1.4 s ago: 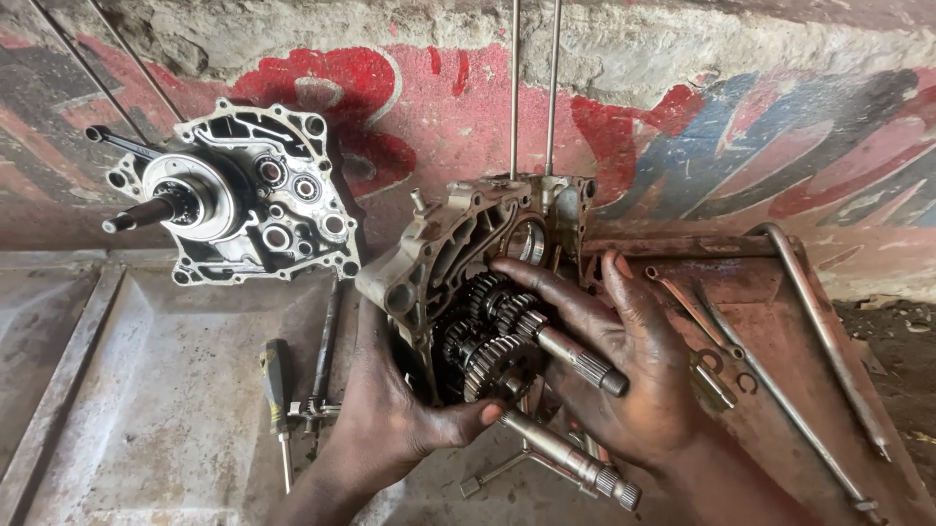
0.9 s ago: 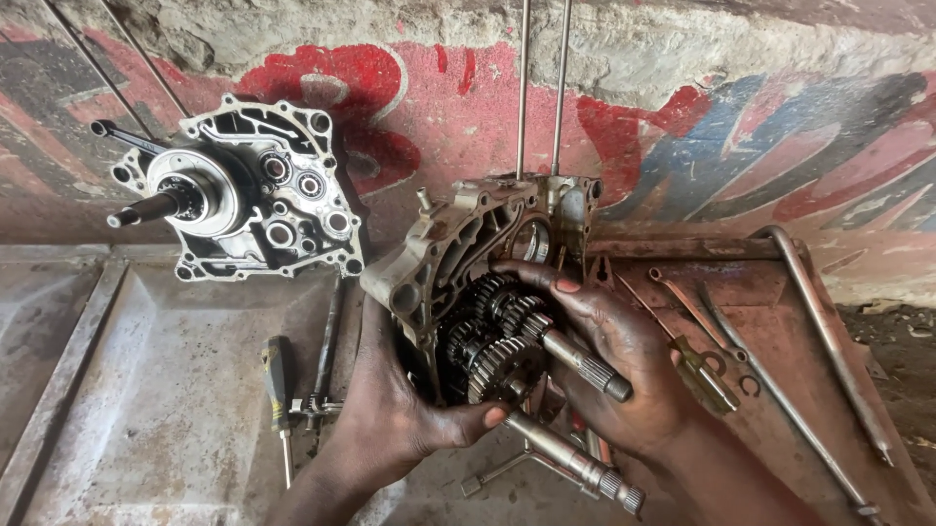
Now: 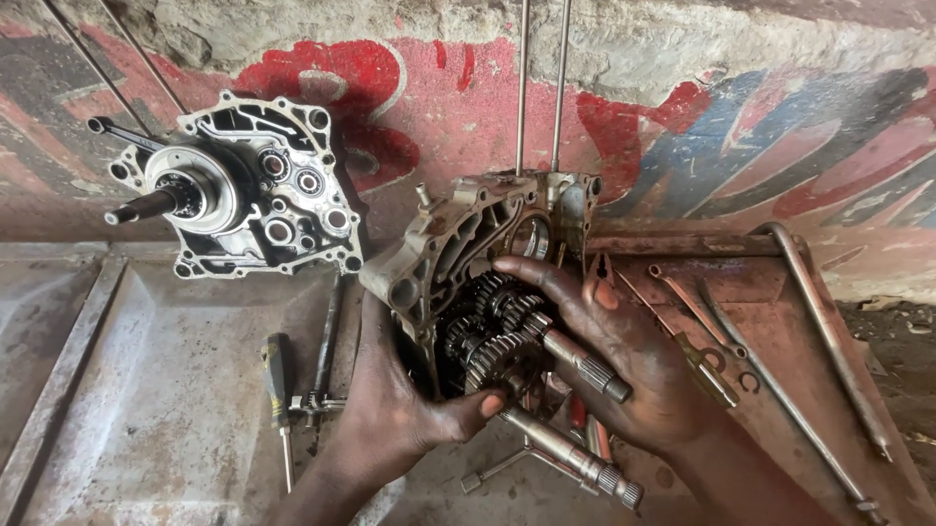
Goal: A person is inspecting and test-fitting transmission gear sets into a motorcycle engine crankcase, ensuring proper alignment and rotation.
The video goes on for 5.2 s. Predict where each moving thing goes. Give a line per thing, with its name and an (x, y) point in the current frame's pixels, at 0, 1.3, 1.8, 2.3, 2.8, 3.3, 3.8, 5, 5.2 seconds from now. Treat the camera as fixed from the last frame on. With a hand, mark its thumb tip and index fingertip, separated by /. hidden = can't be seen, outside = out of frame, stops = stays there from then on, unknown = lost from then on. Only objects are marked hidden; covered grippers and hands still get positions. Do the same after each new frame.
splined transmission shaft with small gears: (547, 333) (541, 326) (547, 327) (550, 324) (548, 325) (565, 321) (540, 323) (589, 331) (571, 329)
gear cluster with large toothed gear: (497, 362) (493, 361) (499, 362) (497, 362) (496, 360) (497, 361) (501, 363) (496, 344) (496, 341)
left hand: (502, 393)/(430, 256) (496, 397)/(424, 255) (507, 397)/(427, 261) (507, 398)/(429, 264) (504, 395)/(427, 259) (501, 392)/(425, 263) (514, 396)/(436, 273) (504, 373)/(432, 264) (502, 372)/(429, 265)
right hand: (602, 290)/(493, 264) (545, 333)/(513, 250) (546, 334)/(520, 259) (543, 324)/(517, 256) (539, 323)/(516, 258) (577, 322)/(566, 309) (547, 304)/(516, 269) (581, 303)/(550, 273) (576, 305)/(552, 245)

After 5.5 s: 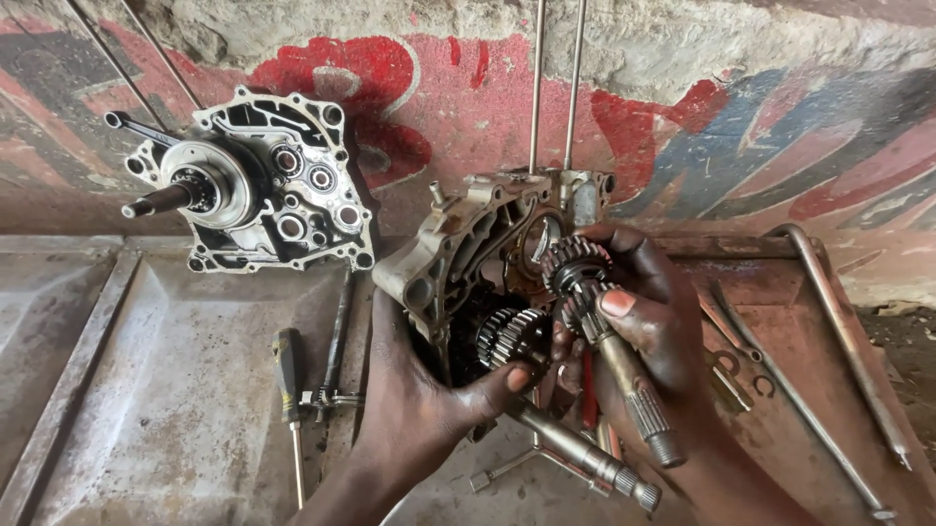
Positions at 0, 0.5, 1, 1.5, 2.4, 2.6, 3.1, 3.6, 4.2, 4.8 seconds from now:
grey crankcase half with two long studs: (486, 256) (489, 260) (491, 261) (497, 263) (491, 260) (492, 260) (489, 259) (491, 261) (503, 260) (521, 268)
splined transmission shaft with small gears: (600, 324) (581, 297) (567, 296) (551, 294) (555, 295) (550, 297) (538, 291) (544, 287) (558, 296) (551, 304)
gear cluster with large toothed gear: (512, 336) (517, 343) (517, 343) (522, 348) (514, 346) (513, 343) (510, 339) (516, 344) (526, 347) (544, 357)
left hand: (526, 366)/(448, 261) (522, 371)/(443, 271) (526, 371)/(447, 265) (534, 376)/(455, 267) (537, 373)/(444, 264) (534, 370)/(448, 258) (529, 367)/(445, 258) (542, 371)/(457, 258) (551, 374)/(457, 261) (573, 390)/(466, 264)
right hand: (598, 307)/(579, 240) (591, 271)/(572, 273) (574, 272)/(559, 278) (543, 262)/(537, 267) (544, 259)/(528, 264) (532, 265)/(532, 274) (527, 258)/(516, 262) (531, 256)/(520, 257) (567, 261)/(545, 257) (561, 284)/(566, 265)

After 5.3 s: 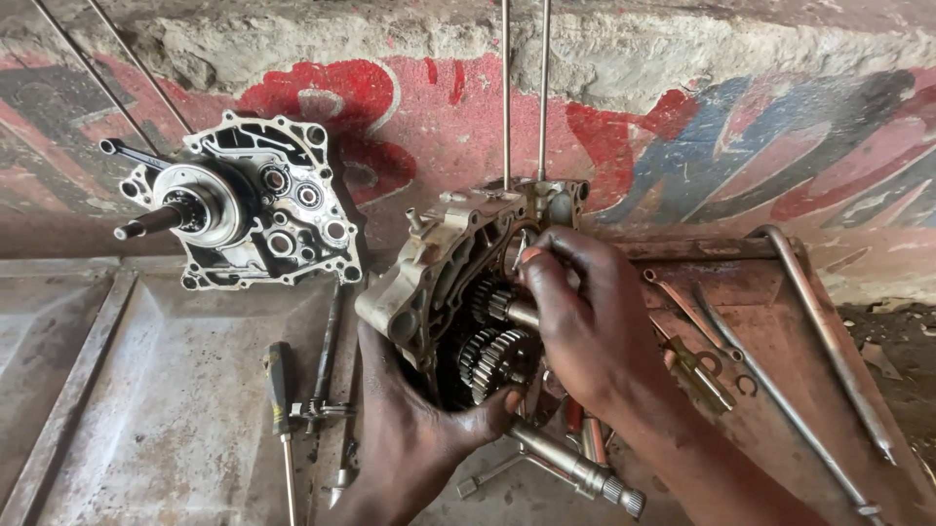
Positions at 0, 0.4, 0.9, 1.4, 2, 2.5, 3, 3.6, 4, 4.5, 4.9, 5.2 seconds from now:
splined transmission shaft with small gears: (510, 307) (503, 303) (516, 311) (526, 325) (518, 310) (520, 314) (511, 305) (515, 307) (533, 326) (526, 338) (529, 325) (521, 318)
gear cluster with large toothed gear: (497, 361) (480, 355) (492, 366) (502, 379) (490, 363) (490, 362) (483, 355) (487, 358) (507, 376) (493, 388) (499, 376) (490, 366)
left hand: (517, 390)/(422, 271) (496, 383)/(389, 267) (421, 321)/(402, 276) (426, 332)/(407, 297) (417, 320)/(393, 275) (425, 325)/(391, 270) (426, 324)/(387, 265) (436, 328)/(406, 308) (455, 350)/(405, 291) (456, 359)/(404, 292) (458, 353)/(405, 305) (446, 344)/(407, 316)
right hand: (533, 257)/(535, 299) (530, 329)/(509, 279) (507, 361)/(509, 363) (506, 410)/(506, 355) (506, 389)/(538, 350) (513, 397)/(553, 344) (485, 375)/(496, 319) (485, 378)/(483, 334) (544, 412)/(557, 328) (500, 414)/(491, 380) (518, 399)/(512, 336) (491, 379)/(477, 331)

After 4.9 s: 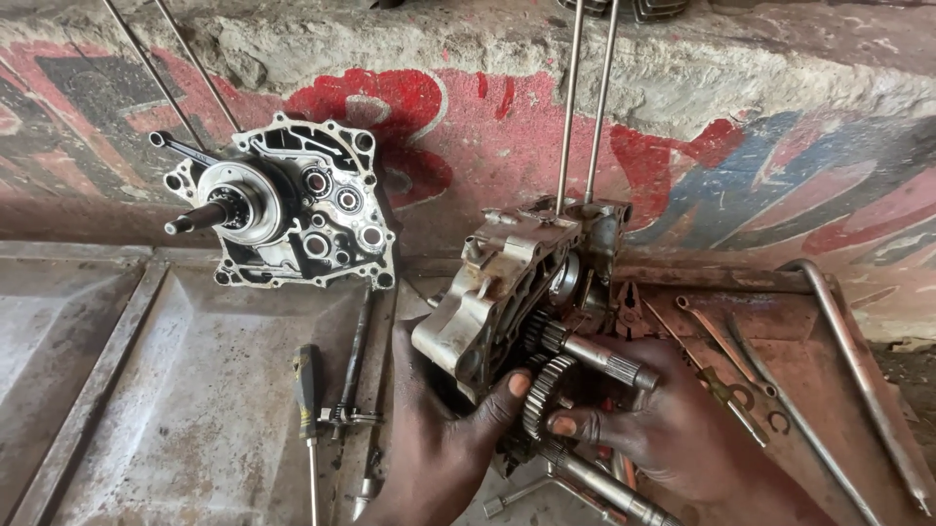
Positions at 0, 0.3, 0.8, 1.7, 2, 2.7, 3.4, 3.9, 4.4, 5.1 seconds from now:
splined transmission shaft with small gears: (576, 346) (575, 340) (571, 331) (563, 332) (555, 327) (572, 330) stops
gear cluster with large toothed gear: (544, 396) (541, 386) (536, 380) (542, 385) (535, 380) (535, 376) (543, 380) stops
left hand: (522, 374)/(462, 319) (507, 364)/(463, 331) (509, 356)/(460, 300) (506, 358)/(461, 325) (491, 349)/(463, 303) (477, 341)/(450, 279) (492, 355)/(456, 296) (499, 362)/(464, 327) (506, 376)/(462, 327) (519, 369)/(459, 313)
right hand: (565, 421)/(557, 355) (547, 401)/(524, 349) (538, 398)/(535, 339) (551, 411)/(581, 383) (546, 402)/(573, 380) (645, 387)/(612, 328) (574, 368)/(585, 344) (553, 410)/(549, 342) (576, 409)/(541, 341) (582, 367)/(556, 332)

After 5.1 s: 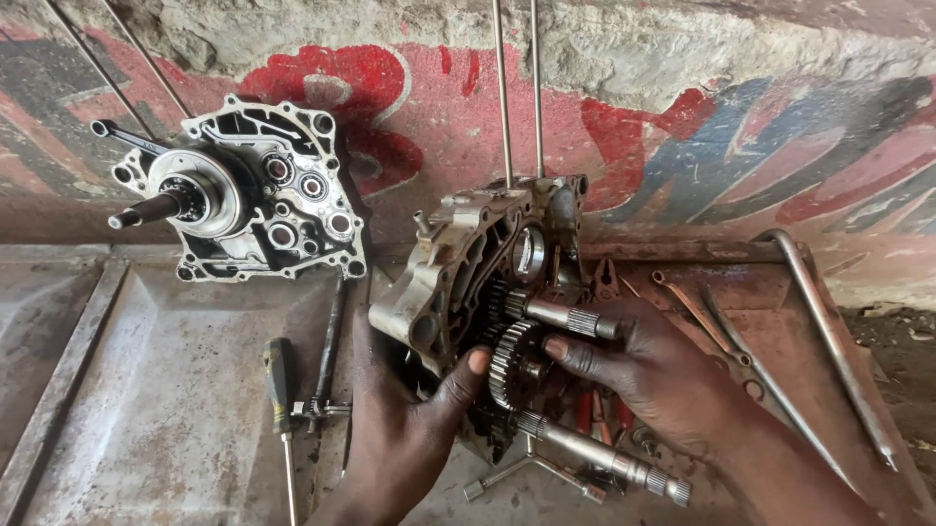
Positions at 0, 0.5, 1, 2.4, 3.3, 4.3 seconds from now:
grey crankcase half with two long studs: (477, 281) (479, 279) (446, 281) (431, 285) (434, 269) (450, 267)
splined transmission shaft with small gears: (540, 310) (545, 313) (518, 304) (526, 342) (511, 321) (522, 319)
gear cluster with large toothed gear: (510, 364) (515, 367) (495, 358) (490, 383) (472, 367) (489, 368)
left hand: (482, 353)/(421, 298) (483, 343)/(420, 266) (439, 331)/(392, 294) (397, 344)/(381, 319) (376, 304)/(361, 253) (419, 321)/(386, 248)
right hand: (550, 347)/(525, 314) (545, 352)/(520, 317) (524, 346)/(504, 307) (506, 424)/(494, 349) (503, 369)/(517, 329) (549, 357)/(543, 340)

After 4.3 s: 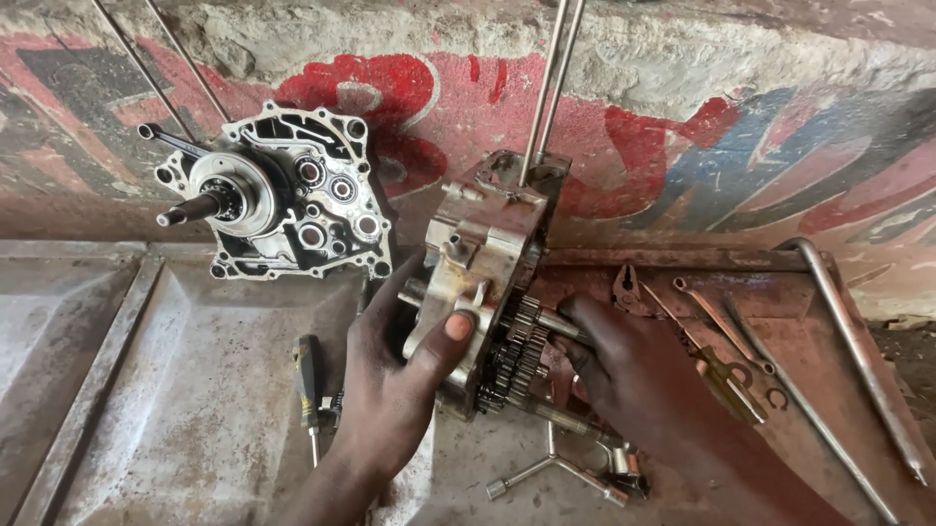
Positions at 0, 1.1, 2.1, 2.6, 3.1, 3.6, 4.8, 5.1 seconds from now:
left hand: (465, 314)/(423, 247) (470, 317)/(441, 258) (451, 299)/(438, 261) (454, 307)/(432, 262) (456, 307)/(428, 263) (463, 312)/(435, 264) (460, 311)/(452, 288) (461, 320)/(401, 274)
right hand: (576, 357)/(571, 341) (545, 359)/(538, 397) (520, 385)/(523, 328) (495, 392)/(505, 360) (492, 393)/(498, 353) (507, 382)/(513, 370) (510, 378)/(508, 370) (500, 378)/(494, 373)

